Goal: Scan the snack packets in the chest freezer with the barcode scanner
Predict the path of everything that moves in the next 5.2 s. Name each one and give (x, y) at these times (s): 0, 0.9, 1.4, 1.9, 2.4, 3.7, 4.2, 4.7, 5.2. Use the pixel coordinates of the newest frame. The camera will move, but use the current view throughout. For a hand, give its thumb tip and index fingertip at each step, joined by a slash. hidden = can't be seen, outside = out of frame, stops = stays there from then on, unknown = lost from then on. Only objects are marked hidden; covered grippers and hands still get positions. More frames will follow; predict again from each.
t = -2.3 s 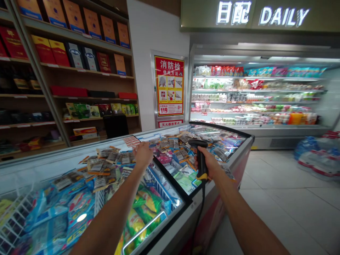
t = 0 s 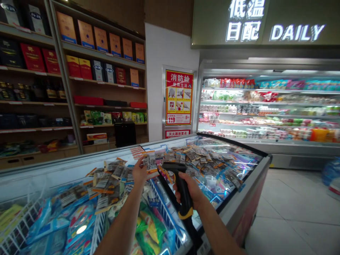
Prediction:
black and yellow barcode scanner: (182, 187) (188, 177) (199, 180) (202, 181) (201, 182) (202, 179) (201, 178) (209, 178) (208, 181)
orange-edged snack packet: (150, 163) (137, 163) (130, 171) (120, 172) (120, 172) (120, 172) hidden hidden hidden
orange-edged snack packet: hidden hidden hidden hidden (170, 170) hidden (129, 171) (132, 172) (132, 172)
left hand: (145, 165)/(145, 157) (132, 167)/(135, 161) (143, 173)/(146, 168) (150, 171)/(152, 166) (169, 172)/(169, 169) unknown
right hand: (179, 172)/(173, 180) (188, 167)/(182, 170) (198, 170)/(193, 173) (203, 171)/(196, 173) (202, 172)/(194, 174) (202, 169)/(195, 172) (201, 168)/(195, 171) (209, 169)/(202, 171) (208, 170)/(202, 172)

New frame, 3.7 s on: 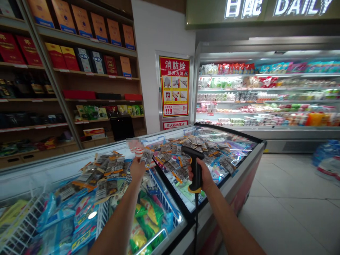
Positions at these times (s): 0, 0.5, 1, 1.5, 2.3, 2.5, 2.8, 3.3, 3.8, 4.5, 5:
black and yellow barcode scanner: (195, 167) (195, 167) (202, 167) (201, 169) (194, 170) (193, 169) (193, 169) (194, 169) (199, 169) (204, 171) (202, 170)
orange-edged snack packet: hidden hidden hidden (165, 159) (164, 153) (162, 154) (147, 157) (130, 163) stops
right hand: (195, 158)/(189, 161) (195, 158)/(189, 161) (202, 158)/(195, 160) (201, 159)/(196, 161) (192, 158)/(186, 163) (192, 157)/(186, 163) (192, 158)/(187, 162) (193, 158)/(188, 162) (198, 158)/(193, 161) (202, 160)/(197, 163) (201, 158)/(196, 162)

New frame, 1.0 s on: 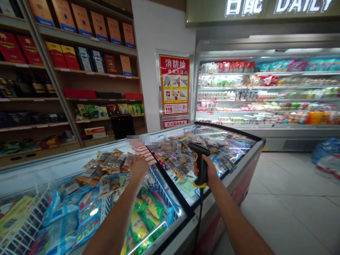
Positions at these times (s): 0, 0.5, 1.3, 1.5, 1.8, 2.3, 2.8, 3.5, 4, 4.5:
black and yellow barcode scanner: (201, 163) (201, 165) (193, 166) (193, 165) (193, 165) (194, 165) (198, 165) (203, 166) (201, 166) (195, 165)
orange-edged snack packet: hidden (166, 156) (165, 151) (163, 151) (148, 154) (132, 160) stops
blue-edged snack packet: hidden hidden hidden hidden hidden hidden hidden (171, 159) (168, 155) (165, 150)
left hand: (145, 161)/(147, 158) (167, 159)/(161, 153) (164, 156)/(163, 153) (161, 156)/(160, 152) (145, 158)/(143, 156) (141, 163)/(146, 158) (142, 159)/(144, 158) (175, 163)/(168, 159) unknown
right hand: (201, 154)/(195, 156) (201, 155)/(195, 158) (191, 155)/(186, 159) (192, 154)/(186, 159) (191, 154)/(186, 159) (192, 155)/(187, 158) (198, 154)/(192, 157) (201, 156)/(196, 159) (200, 155)/(195, 158) (194, 152)/(188, 159)

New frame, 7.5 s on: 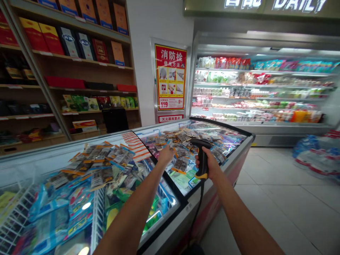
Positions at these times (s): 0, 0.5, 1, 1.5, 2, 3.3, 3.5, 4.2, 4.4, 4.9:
black and yellow barcode scanner: (202, 157) (203, 160) (195, 162) (194, 159) (190, 160) (206, 160) (210, 160) (201, 158) (198, 157) (196, 155)
orange-edged snack packet: (173, 149) (169, 147) (161, 144) (149, 142) (125, 151) (129, 148) stops
left hand: (174, 151)/(171, 147) (168, 147)/(168, 147) (162, 145)/(161, 144) (147, 146)/(146, 146) (128, 151)/(128, 150) (171, 147)/(169, 142) (174, 151)/(169, 144) (163, 148)/(159, 144) stops
right hand: (201, 148)/(198, 152) (202, 148)/(197, 152) (193, 149)/(189, 155) (193, 147)/(188, 152) (188, 148)/(184, 153) (206, 150)/(202, 154) (209, 150)/(205, 153) (200, 146)/(195, 151) (197, 146)/(192, 151) (196, 144)/(191, 149)

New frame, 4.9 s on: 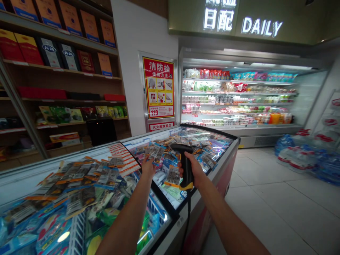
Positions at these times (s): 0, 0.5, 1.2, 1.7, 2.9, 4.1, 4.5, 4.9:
black and yellow barcode scanner: (185, 164) (182, 166) (186, 166) (194, 167) (185, 171) (184, 169) (183, 166) (182, 164)
blue-edged snack packet: (155, 153) (135, 162) (115, 174) (115, 171) hidden hidden hidden hidden
orange-edged snack packet: (173, 176) (173, 176) (173, 176) (173, 176) (143, 154) (115, 162) hidden hidden
left hand: (154, 158)/(150, 153) (130, 165)/(129, 160) (133, 171)/(135, 172) (171, 171)/(167, 166) (143, 153)/(142, 150) (121, 172)/(126, 171) (148, 155)/(145, 153) (151, 156)/(151, 153)
right hand: (185, 152)/(181, 158) (181, 154)/(178, 160) (184, 155)/(180, 160) (192, 156)/(189, 161) (182, 158)/(178, 164) (181, 157)/(177, 162) (181, 156)/(178, 160) (180, 153)/(177, 158)

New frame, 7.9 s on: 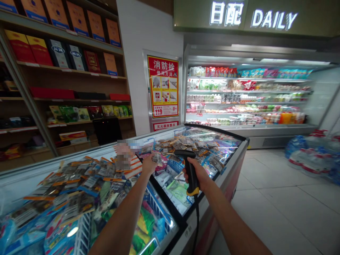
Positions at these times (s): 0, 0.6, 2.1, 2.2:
black and yellow barcode scanner: (190, 171) (190, 173) (183, 169) (185, 167)
clear snack packet with dark contents: (156, 159) (154, 151) (116, 164) (113, 169)
left hand: (155, 164)/(155, 156) (153, 158)/(151, 150) (128, 167)/(128, 159) (140, 161)/(139, 154)
right hand: (187, 158)/(183, 163) (187, 158)/(183, 165) (180, 158)/(177, 163) (182, 156)/(178, 161)

